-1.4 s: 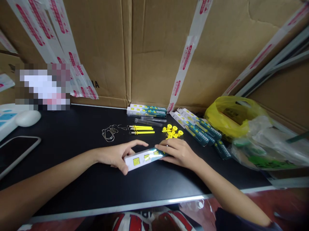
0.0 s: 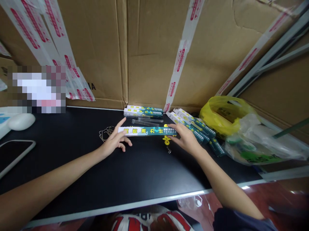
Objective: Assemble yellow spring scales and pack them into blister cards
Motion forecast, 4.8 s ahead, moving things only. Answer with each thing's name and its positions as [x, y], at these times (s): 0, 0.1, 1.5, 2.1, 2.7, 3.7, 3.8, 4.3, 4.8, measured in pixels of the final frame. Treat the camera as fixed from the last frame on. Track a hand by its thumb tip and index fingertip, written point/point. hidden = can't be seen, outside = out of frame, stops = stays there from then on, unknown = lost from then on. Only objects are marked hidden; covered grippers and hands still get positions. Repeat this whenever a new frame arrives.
white and teal printed box: [147, 132] [147, 132] [146, 106] stops
yellow scale rod with spring: [140, 133] [140, 133] [140, 133] [140, 133] [138, 138] [141, 143] [141, 143] [141, 144] [142, 149]
yellow round end cap: hidden hidden hidden hidden [166, 140] [158, 136] [157, 136] [154, 140] [147, 148]
left hand: [128, 130]/[125, 118] [127, 130]/[124, 118] [134, 138]/[136, 147] [137, 144]/[141, 133] [134, 143]/[137, 139] [135, 145]/[137, 146] [135, 145]/[137, 146] [135, 146]/[137, 147] [136, 150]/[139, 151]
right hand: [168, 136]/[167, 127] [168, 136]/[166, 128] [160, 110]/[162, 106] [170, 124]/[170, 124] [172, 143]/[166, 144] [159, 139]/[162, 137] [158, 140]/[161, 137] [155, 145]/[159, 142] [146, 153]/[149, 147]

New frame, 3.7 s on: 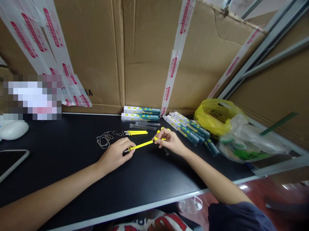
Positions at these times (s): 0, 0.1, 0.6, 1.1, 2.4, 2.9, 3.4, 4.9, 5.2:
yellow scale rod with spring: [140, 146] [140, 146] [139, 147] [140, 153] [143, 156] [144, 155] [143, 157] [133, 151] [133, 152]
yellow round end cap: [155, 139] [155, 139] [152, 143] [145, 151] [139, 157] [140, 155] [140, 158] hidden hidden
metal wire hook: hidden hidden hidden hidden [115, 133] [115, 133] [115, 133] [115, 133] [109, 132]
left hand: [133, 149]/[135, 150] [133, 149]/[135, 149] [133, 150]/[135, 151] [135, 154]/[138, 155] [139, 161]/[136, 155] [140, 162]/[139, 153] [140, 161]/[138, 156] [135, 152]/[136, 152] [134, 152]/[137, 153]
right hand: [156, 141]/[160, 139] [155, 142]/[159, 140] [153, 148]/[157, 144] [145, 156]/[148, 151] [141, 159]/[139, 156] [142, 158]/[144, 153] [142, 160]/[141, 155] [118, 132]/[118, 131] [117, 134]/[117, 134]

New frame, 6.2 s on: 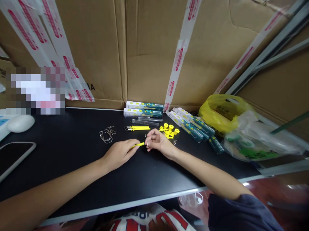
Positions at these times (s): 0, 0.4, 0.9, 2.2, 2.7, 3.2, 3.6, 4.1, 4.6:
yellow scale rod with spring: [137, 146] [137, 149] [135, 151] [134, 153] [136, 149] stops
metal wire hook: [146, 141] [144, 148] [142, 148] [141, 150] [141, 146] stops
left hand: [138, 147]/[140, 147] [139, 152]/[140, 151] [140, 152]/[135, 156] [139, 151]/[138, 158] [138, 148]/[139, 156] [139, 150]/[139, 156] [140, 147]/[139, 150] [140, 149]/[138, 152] [138, 150]/[137, 153]
right hand: [147, 145]/[150, 137] [144, 153]/[148, 145] [142, 150]/[147, 150] [145, 151]/[148, 153] stops

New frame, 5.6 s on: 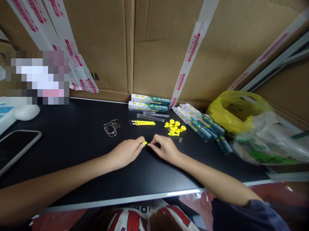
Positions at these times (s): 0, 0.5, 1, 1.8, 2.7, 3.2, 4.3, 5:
right hand: [148, 144]/[153, 147] [148, 145]/[153, 146] [149, 145]/[152, 147] [149, 145]/[154, 148] [148, 147]/[153, 148] [149, 146]/[154, 150] stops

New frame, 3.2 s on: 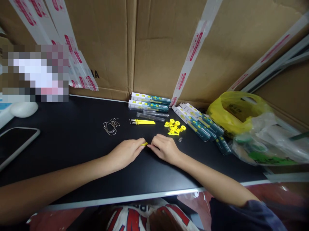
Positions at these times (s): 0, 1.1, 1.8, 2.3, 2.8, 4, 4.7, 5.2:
yellow scale rod with spring: [142, 145] [142, 144] [143, 145] [144, 148] [139, 134] [137, 134] [139, 144] [138, 146]
yellow round end cap: hidden hidden hidden hidden [134, 133] [141, 148] [136, 158] [134, 160]
metal wire hook: [147, 145] [148, 142] [147, 141] [153, 147] [155, 138] [146, 151] [144, 160] [143, 160]
left hand: [144, 146]/[143, 150] [145, 143]/[142, 147] [147, 145]/[143, 149] [150, 147]/[146, 150] [135, 121]/[137, 125] [137, 123]/[137, 118] [144, 134]/[141, 134] [146, 136]/[141, 136]
right hand: [149, 145]/[154, 149] [149, 144]/[156, 151] [149, 144]/[155, 150] [148, 152]/[147, 144] [151, 138]/[155, 138] [145, 153]/[149, 151] [158, 135]/[159, 137] [176, 133]/[174, 133]

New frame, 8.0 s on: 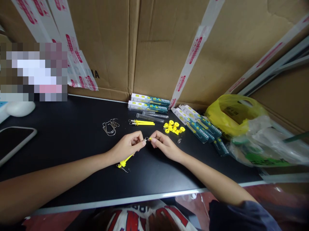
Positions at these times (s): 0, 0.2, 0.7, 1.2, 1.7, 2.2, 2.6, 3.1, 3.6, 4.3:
small yellow adjusting stem: [151, 139] [151, 139] [153, 143] [151, 141] [154, 144] stops

